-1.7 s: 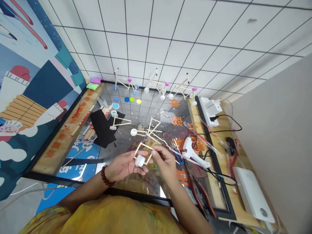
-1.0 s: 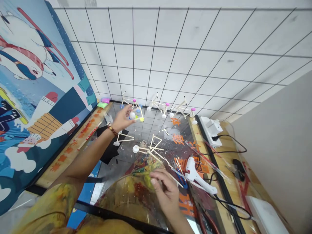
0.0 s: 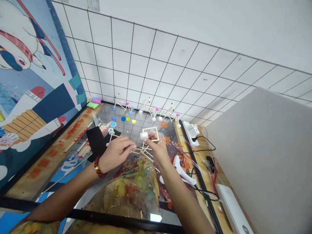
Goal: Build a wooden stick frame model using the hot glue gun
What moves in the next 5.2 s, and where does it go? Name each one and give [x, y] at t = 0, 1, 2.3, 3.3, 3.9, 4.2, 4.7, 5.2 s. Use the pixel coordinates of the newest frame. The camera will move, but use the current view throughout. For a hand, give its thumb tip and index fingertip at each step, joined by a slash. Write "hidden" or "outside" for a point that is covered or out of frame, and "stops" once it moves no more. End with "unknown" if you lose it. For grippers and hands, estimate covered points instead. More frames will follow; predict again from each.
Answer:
small square stick frame with white cap: [150, 135] [137, 126] stops
triangular stick frame with black-tipped crossbar: [146, 150] [146, 150] [146, 150] [146, 150] [149, 147] [149, 144] [146, 148] [145, 152]
left hand: [135, 146]/[137, 146] [120, 177]/[119, 183] [134, 152]/[136, 137] [131, 152]/[131, 139] [135, 151]/[132, 142] [137, 155]/[136, 147] [135, 155]/[133, 145] [134, 155]/[133, 145]
right hand: [143, 138]/[145, 134] [117, 184]/[110, 169] [164, 169]/[164, 168] [151, 160]/[152, 160] [155, 155]/[155, 156] [154, 150]/[153, 150] [148, 157]/[148, 155] [141, 162]/[143, 152]

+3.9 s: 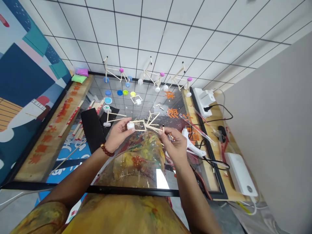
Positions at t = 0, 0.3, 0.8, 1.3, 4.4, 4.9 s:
rectangular stick frame with white cap: [136, 125] [138, 129] [132, 129] stops
triangular stick frame with black-tipped crossbar: [153, 124] [152, 121] [148, 125] [148, 129] [145, 131] [146, 131]
left hand: [136, 129]/[132, 119] [138, 133]/[137, 125] [136, 133]/[133, 122] [135, 134]/[134, 123] [133, 133]/[128, 112] [133, 133]/[128, 112]
right hand: [160, 132]/[159, 132] [158, 127]/[157, 127] [151, 135]/[152, 133] [144, 140]/[146, 129] unknown

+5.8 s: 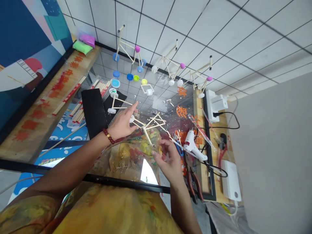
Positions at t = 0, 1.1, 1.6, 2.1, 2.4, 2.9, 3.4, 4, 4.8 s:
triangular stick frame with black-tipped crossbar: [153, 125] [151, 126] [151, 125] [156, 128] [161, 131] [158, 123] [157, 123] [159, 129] [157, 128]
left hand: [136, 126]/[139, 101] [133, 125]/[139, 102] [133, 125]/[139, 104] [139, 128]/[137, 104] [142, 125]/[140, 111] [140, 123]/[140, 116] [139, 122]/[141, 116] [139, 122]/[140, 116] [142, 124]/[139, 115]
right hand: [154, 152]/[158, 143] [145, 144]/[145, 142] [148, 141]/[145, 141] [153, 145]/[155, 135] [174, 144]/[175, 123] [156, 131]/[154, 128] [160, 129]/[157, 127] [161, 130]/[157, 130] [158, 130]/[154, 128]

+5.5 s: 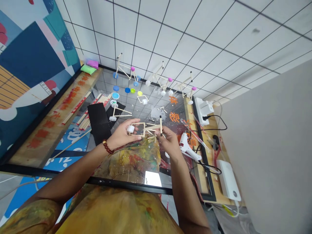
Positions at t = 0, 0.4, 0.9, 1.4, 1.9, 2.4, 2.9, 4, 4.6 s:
rectangular stick frame with white cap: [136, 129] [137, 132] [137, 131] [136, 126] [137, 124] [139, 120] [154, 107] [156, 111] [148, 129]
triangular stick frame with black-tipped crossbar: [153, 129] [154, 131] [155, 131] [151, 120] [153, 123] [152, 119] [166, 103] [168, 106] [163, 128]
left hand: [142, 138]/[141, 122] [141, 139]/[142, 124] [142, 139]/[143, 123] [142, 131]/[140, 120] [138, 119]/[137, 122] [144, 123]/[138, 118] [160, 106]/[155, 106] [154, 117]/[154, 103] [151, 123]/[149, 126]
right hand: [155, 132]/[153, 131] [157, 131]/[153, 130] [156, 131]/[153, 131] [155, 127]/[154, 124] [156, 133]/[156, 119] [153, 121]/[154, 113] [169, 102]/[168, 99] [167, 107]/[166, 107] [162, 129]/[162, 125]

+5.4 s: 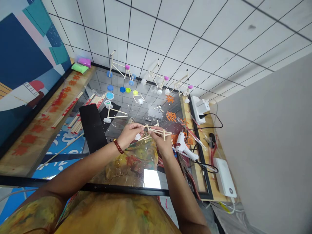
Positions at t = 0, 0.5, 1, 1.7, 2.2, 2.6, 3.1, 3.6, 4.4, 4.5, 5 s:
rectangular stick frame with white cap: [143, 134] [142, 128] [140, 122] [145, 129] [145, 131] [145, 132] [144, 128] [144, 118] [143, 117] stops
triangular stick frame with black-tipped crossbar: [159, 132] [158, 128] [157, 125] [160, 136] [163, 135] [163, 135] [162, 131] [163, 117] [156, 113] stops
left hand: [146, 128]/[145, 129] [146, 132]/[144, 122] [142, 121]/[143, 124] [139, 126]/[147, 121] [146, 133]/[150, 123] [147, 135]/[152, 125] [139, 125]/[142, 118] [143, 125]/[143, 111] [143, 122]/[146, 109] stops
right hand: [149, 132]/[150, 130] [150, 128]/[151, 126] [162, 123]/[158, 121] [153, 134]/[152, 127] [155, 135]/[155, 132] [156, 136]/[156, 133] [154, 132]/[154, 129] [155, 120]/[154, 118] [157, 118]/[153, 110] [159, 119]/[156, 109] [159, 119]/[156, 112]

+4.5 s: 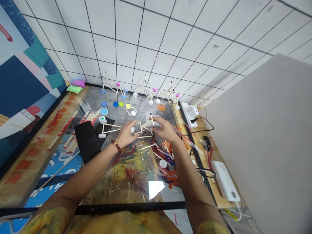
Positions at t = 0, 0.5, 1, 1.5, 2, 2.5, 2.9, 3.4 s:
rectangular stick frame with white cap: [136, 129] [135, 128] [134, 128] [133, 128] [137, 129] [138, 128] [138, 128] [138, 123]
left hand: [137, 134]/[138, 121] [138, 133]/[138, 121] [137, 133]/[136, 120] [135, 133]/[136, 122] [139, 135]/[137, 120] [139, 135]/[139, 122] [139, 134]/[139, 121] [137, 125]/[136, 121]
right hand: [152, 129]/[148, 120] [152, 129]/[149, 123] [153, 130]/[150, 122] [153, 127]/[151, 127] [151, 129]/[151, 126] stops

